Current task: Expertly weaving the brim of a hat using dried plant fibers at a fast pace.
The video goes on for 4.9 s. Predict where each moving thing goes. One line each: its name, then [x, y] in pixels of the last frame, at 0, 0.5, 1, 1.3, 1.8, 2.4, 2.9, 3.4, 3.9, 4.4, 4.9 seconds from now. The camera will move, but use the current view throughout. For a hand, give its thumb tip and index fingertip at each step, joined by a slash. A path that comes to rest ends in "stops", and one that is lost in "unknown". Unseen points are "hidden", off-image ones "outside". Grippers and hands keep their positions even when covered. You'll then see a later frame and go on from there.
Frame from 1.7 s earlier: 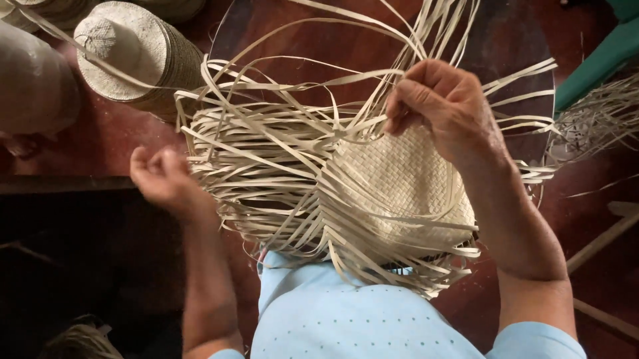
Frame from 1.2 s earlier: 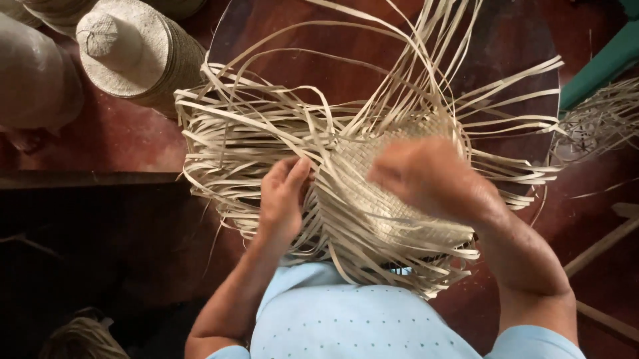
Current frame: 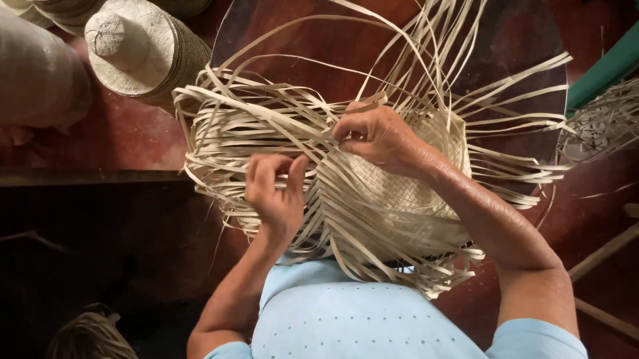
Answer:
left hand: [311, 155]/[302, 161] [168, 201]/[157, 174] [292, 163]/[282, 154] [316, 161]/[308, 171] [315, 167]/[313, 172] [309, 164]/[307, 160] [313, 165]/[310, 173] [317, 160]/[315, 169] [324, 161]/[322, 174] [321, 159]/[320, 166] [325, 161]/[321, 167]
right hand: [339, 149]/[336, 148] [335, 147]/[332, 149] [357, 158]/[370, 164] [352, 181]/[365, 182] [325, 160]/[325, 163] [306, 157]/[300, 161] [312, 159]/[305, 163] [335, 198]/[336, 200] [344, 176]/[348, 177] [341, 168]/[329, 174] [331, 163]/[324, 158]

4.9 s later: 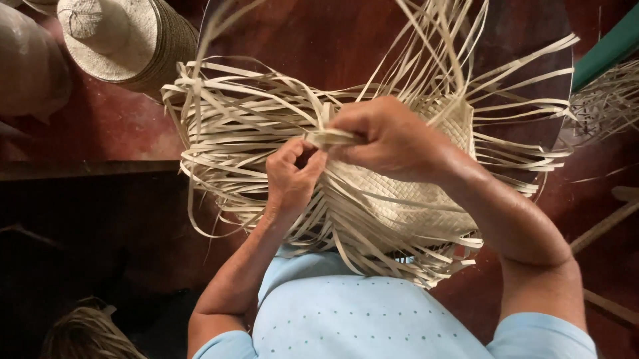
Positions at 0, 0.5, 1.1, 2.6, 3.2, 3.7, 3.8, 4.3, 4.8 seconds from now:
left hand: [324, 153]/[320, 160] [322, 145]/[326, 153] [323, 147]/[328, 152] [329, 144]/[329, 153] [333, 137]/[332, 152] [331, 142]/[332, 159] [332, 140]/[336, 156] [334, 138]/[337, 138] [339, 139]/[339, 138]
right hand: [332, 157]/[324, 152] [347, 148]/[358, 149] [332, 156]/[332, 152] [347, 147]/[342, 154] [346, 146]/[361, 153] [335, 145]/[346, 148] [342, 151]/[355, 156] [368, 183]/[387, 179] [352, 158]/[361, 169]

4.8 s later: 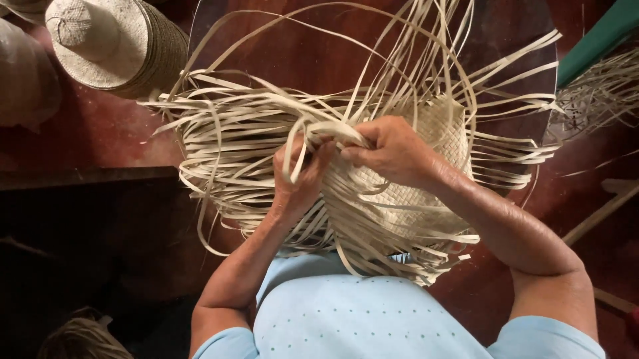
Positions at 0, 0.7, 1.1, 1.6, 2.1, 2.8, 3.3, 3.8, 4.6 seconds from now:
left hand: [333, 141]/[333, 140] [331, 139]/[334, 151] [333, 137]/[332, 134] [324, 141]/[326, 138] [169, 41]/[166, 31] [256, 160]/[257, 157] [354, 141]/[343, 153] [358, 135]/[335, 121] [347, 135]/[324, 154]
right hand: [346, 159]/[356, 170] [338, 144]/[346, 161] [415, 95]/[488, 34] [362, 181]/[365, 178] [379, 196]/[391, 206] [407, 101]/[412, 82] [448, 136]/[459, 118] [370, 138]/[370, 129] [510, 42]/[506, 35]

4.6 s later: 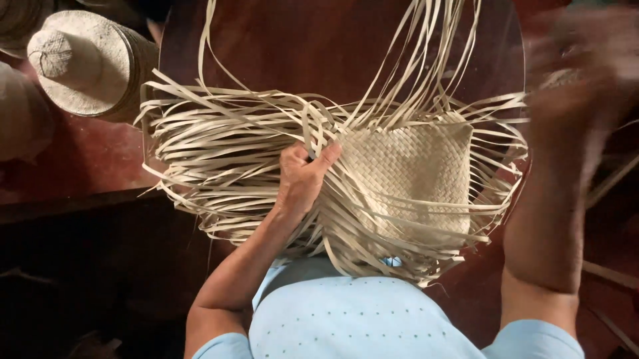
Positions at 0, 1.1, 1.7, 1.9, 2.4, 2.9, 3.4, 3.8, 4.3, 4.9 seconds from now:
left hand: [338, 148]/[318, 169] [340, 153]/[332, 165] [339, 153]/[329, 165] [339, 155]/[312, 174] [339, 150]/[326, 142] [342, 150]/[334, 126] [343, 147]/[336, 135] [344, 138]/[341, 126] [339, 143]/[337, 131] [341, 141]/[332, 127]
right hand: [488, 49]/[484, 43] [316, 118]/[308, 103] [320, 108]/[312, 96] [336, 102]/[321, 84] outside [429, 71]/[431, 79] [369, 160]/[356, 154] [457, 135]/[442, 119] [352, 141]/[344, 135] [323, 129]/[329, 121]

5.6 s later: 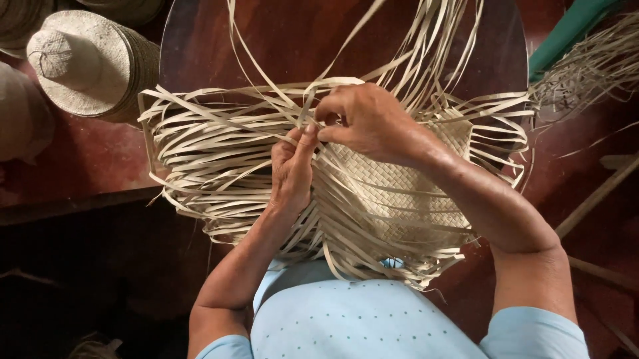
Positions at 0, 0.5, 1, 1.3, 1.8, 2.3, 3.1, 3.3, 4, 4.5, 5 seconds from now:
left hand: [316, 119]/[331, 127] [319, 127]/[329, 139] [333, 140]/[335, 143] [336, 142]/[334, 138] [255, 85]/[250, 86] [104, 104]/[30, 86] [324, 204]/[279, 204] [286, 193]/[274, 195] [140, 273]/[95, 202] [319, 162]/[303, 154] [313, 158]/[304, 170]
right hand: [320, 133]/[317, 129] [357, 184]/[356, 181] [578, 144]/[556, 140] [554, 121]/[572, 122] [345, 178]/[356, 184] [342, 167]/[341, 189] [340, 172]/[336, 178] [335, 172]/[337, 176] [338, 176]/[333, 179] stops

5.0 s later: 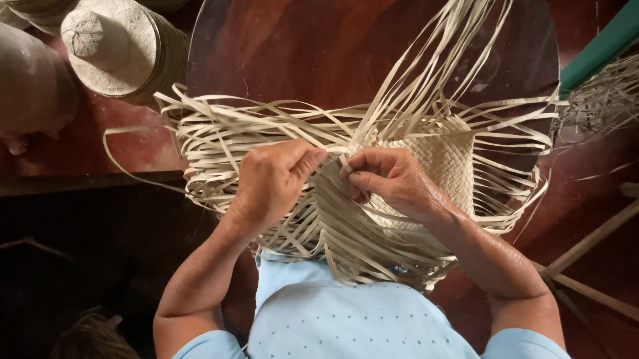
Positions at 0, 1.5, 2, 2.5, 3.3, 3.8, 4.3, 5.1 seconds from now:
left hand: [327, 156]/[317, 166] [328, 166]/[316, 183] [347, 167]/[336, 178] [349, 163]/[338, 173] [338, 155]/[334, 150] [336, 156]/[333, 154] [342, 154]/[338, 153] [341, 153]/[333, 154]
right hand: [348, 178]/[343, 177] [336, 167]/[343, 192] [336, 172]/[348, 202] [341, 162]/[352, 193] [346, 120]/[361, 129] [336, 127]/[349, 138] [325, 136]/[334, 138] [301, 145]/[307, 141]

